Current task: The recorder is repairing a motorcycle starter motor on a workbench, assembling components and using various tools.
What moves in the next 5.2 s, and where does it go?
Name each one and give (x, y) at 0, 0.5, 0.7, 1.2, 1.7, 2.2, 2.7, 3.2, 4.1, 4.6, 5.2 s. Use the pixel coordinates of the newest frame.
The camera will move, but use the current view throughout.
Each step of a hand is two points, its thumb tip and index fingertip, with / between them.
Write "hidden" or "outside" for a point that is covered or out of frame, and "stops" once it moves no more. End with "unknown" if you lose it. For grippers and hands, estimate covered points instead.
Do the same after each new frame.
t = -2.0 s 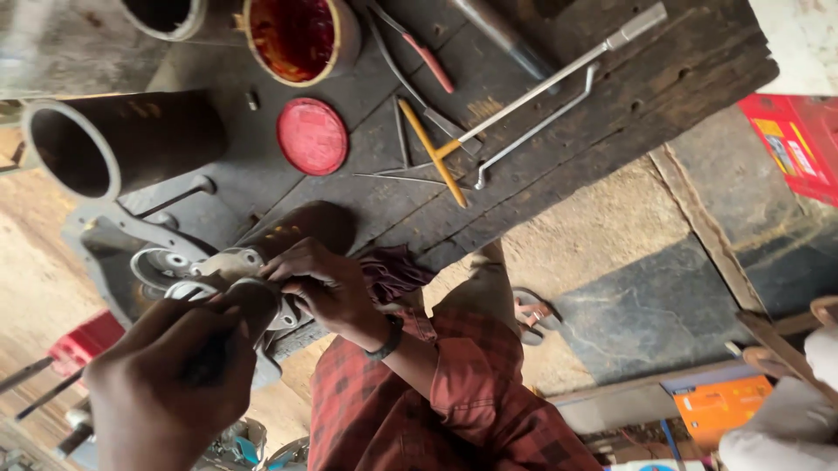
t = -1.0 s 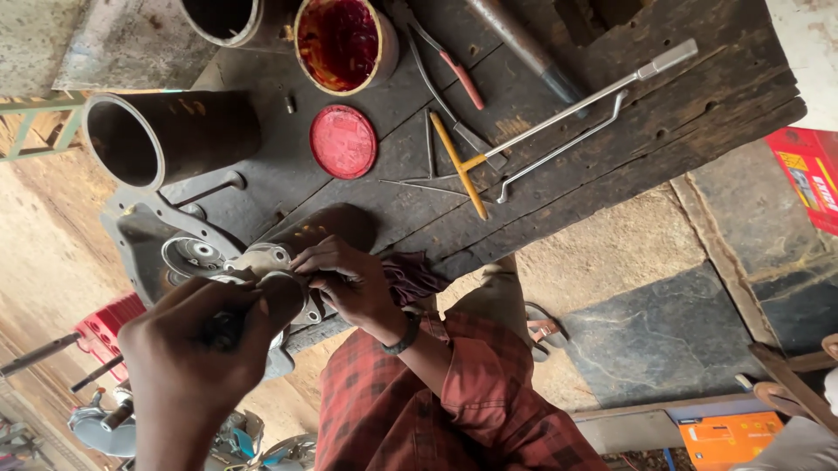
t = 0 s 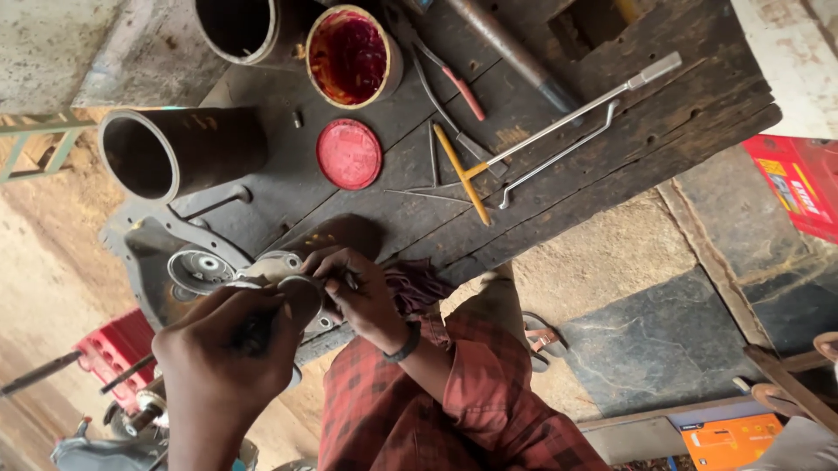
dark cylindrical starter solenoid: (285, 310) (289, 313) (287, 317) (290, 319) (293, 319) (288, 329) (279, 338) (283, 347) (304, 316) (306, 317) (298, 337)
left hand: (283, 307)/(274, 293) (291, 310)/(283, 301) (292, 315)/(282, 303) (289, 314)/(281, 298) (293, 316)/(285, 304) (292, 324)/(284, 314) (284, 333)/(284, 321) (280, 340)/(281, 337) (304, 322)/(294, 312) (302, 325)/(304, 301) (301, 346)/(295, 328)
right hand: (327, 278)/(321, 274) (335, 277)/(326, 273) (335, 277)/(325, 267) (332, 275)/(328, 276) (329, 275)/(326, 274) (320, 265)/(310, 243) (320, 286)/(327, 281) (312, 302)/(319, 286) (354, 256)/(347, 260) (356, 254)/(347, 250) (331, 263)/(314, 257)

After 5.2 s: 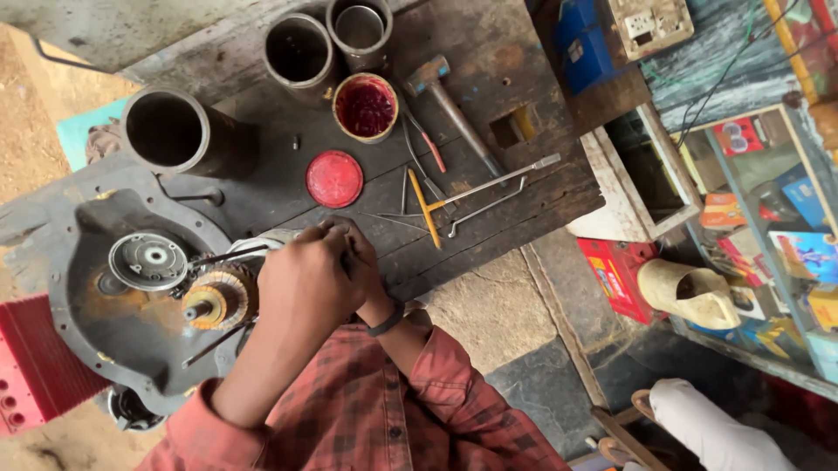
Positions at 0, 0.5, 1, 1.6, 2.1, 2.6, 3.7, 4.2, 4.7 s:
dark cylindrical starter solenoid: (346, 251) (332, 251) (254, 287) (333, 367) (314, 350) (254, 327) (268, 393) (295, 432) (308, 415)
left hand: (348, 257)/(342, 245) (328, 271)/(320, 260) (267, 288)/(264, 263) (278, 391)/(284, 364) (292, 379)/(287, 361) (285, 354)/(275, 345) (260, 433)/(244, 428) outside/(262, 469) (273, 451)/(276, 429)
right hand: (337, 237)/(324, 229) (349, 244)/(341, 237) (336, 264)/(337, 245) (351, 253)/(348, 242) (353, 254)/(349, 241) (341, 261)/(342, 250) (345, 277)/(341, 261) (375, 241)/(374, 234) (315, 298)/(292, 257)

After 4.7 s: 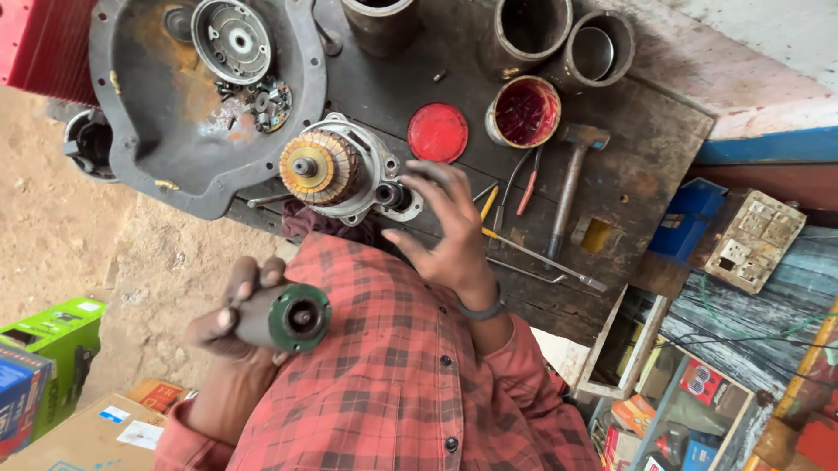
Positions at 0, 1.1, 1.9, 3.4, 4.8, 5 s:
dark cylindrical starter solenoid: (279, 317) (336, 273) (376, 203) (404, 202) (392, 200) (392, 201)
left hand: (220, 323)/(240, 306) (300, 315)/(308, 262) (359, 238)/(392, 217) (388, 247)/(418, 228) (355, 228)/(419, 211) (347, 227)/(413, 214)
right hand: (386, 231)/(405, 179) (389, 197)/(397, 176) (376, 209)/(386, 184) (392, 199)/(395, 174) (377, 202)/(388, 168) (383, 199)/(388, 170)

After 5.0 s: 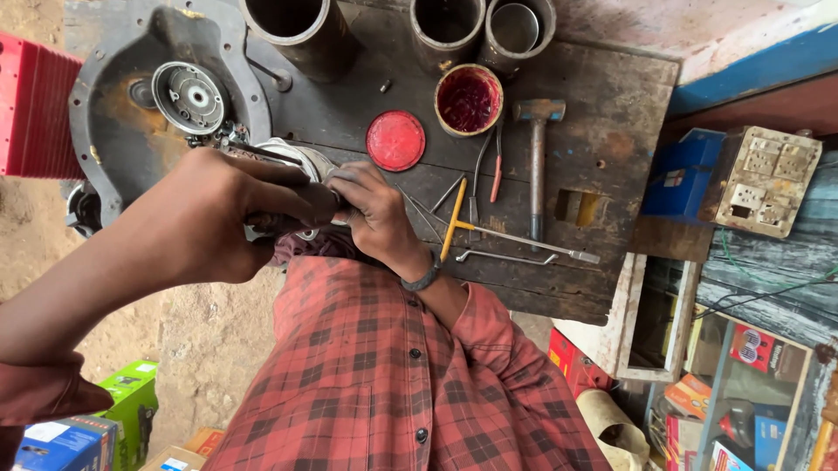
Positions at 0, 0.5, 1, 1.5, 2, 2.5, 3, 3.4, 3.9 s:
dark cylindrical starter solenoid: (301, 209) (295, 209) (294, 192) (276, 202) (268, 216) (271, 204) (278, 202) (295, 196) (297, 192)
left hand: (262, 241)/(324, 218) (264, 235)/(321, 212) (293, 212)/(295, 139) (292, 220)/(280, 84) (275, 234)/(282, 90) (271, 223)/(276, 88) (272, 220)/(301, 108) (296, 214)/(302, 177) (298, 211)/(304, 173)
right hand: (337, 213)/(329, 184) (327, 217)/(324, 180) (324, 215)/(324, 187) (326, 221)/(323, 189) (329, 215)/(325, 184) (321, 217)/(325, 190) (323, 223)/(323, 195) (329, 214)/(326, 187) (323, 205)/(325, 174)

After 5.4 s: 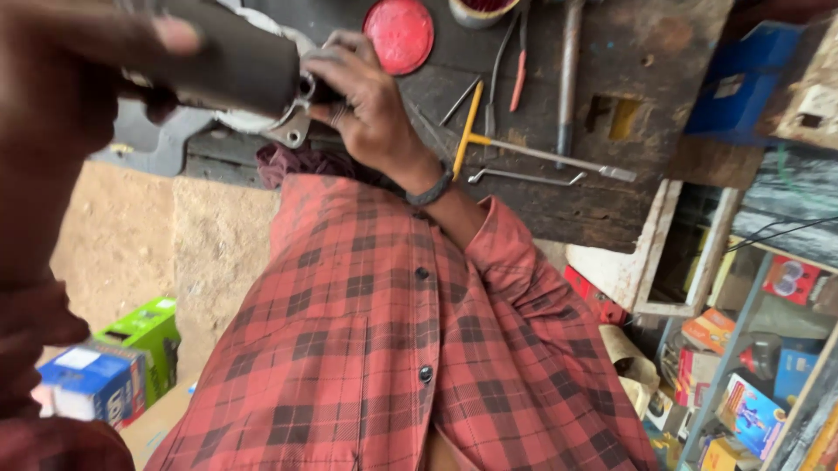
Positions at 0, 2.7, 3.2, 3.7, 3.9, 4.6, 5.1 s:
dark cylindrical starter solenoid: (223, 63) hidden hidden hidden hidden (352, 49) (362, 45)
small metal screw: (367, 164) (367, 164) (367, 164) (400, 122) (413, 104) (431, 79) (403, 52)
right hand: (310, 112)/(305, 64) (376, 109)/(372, 79) (393, 122)/(388, 105) (400, 108)/(393, 95) (404, 107)/(403, 97) (408, 92)/(403, 74) (389, 71)/(383, 61)

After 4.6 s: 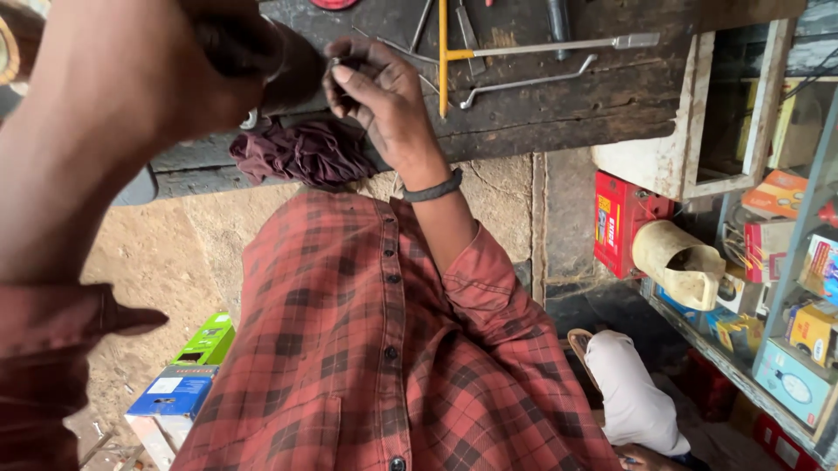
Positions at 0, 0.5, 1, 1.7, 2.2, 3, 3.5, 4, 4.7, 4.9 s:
dark cylindrical starter solenoid: (244, 47) (244, 44) (251, 54) (255, 71) (264, 77) (281, 72) (285, 82) (285, 96) (282, 108) (281, 105)
small metal screw: (337, 62) (303, 46) hidden hidden hidden hidden hidden hidden hidden hidden
left hand: (251, 79)/(242, 27) (253, 78)/(256, 39) (251, 75)/(260, 30) (237, 98)/(252, 51) (228, 113)/(262, 70) (244, 100)/(273, 60) (259, 109)/(304, 64) (264, 125)/(309, 73) (250, 139)/(303, 87) (252, 143)/(299, 89)
right hand: (337, 71)/(326, 50) (308, 53)/(299, 43) (320, 62)/(307, 59) (324, 65)/(328, 79) (327, 76)/(329, 77) (321, 77)/(327, 63) (313, 89)/(330, 57) (318, 94)/(335, 79) (306, 81)/(317, 80) (313, 84)/(315, 47)

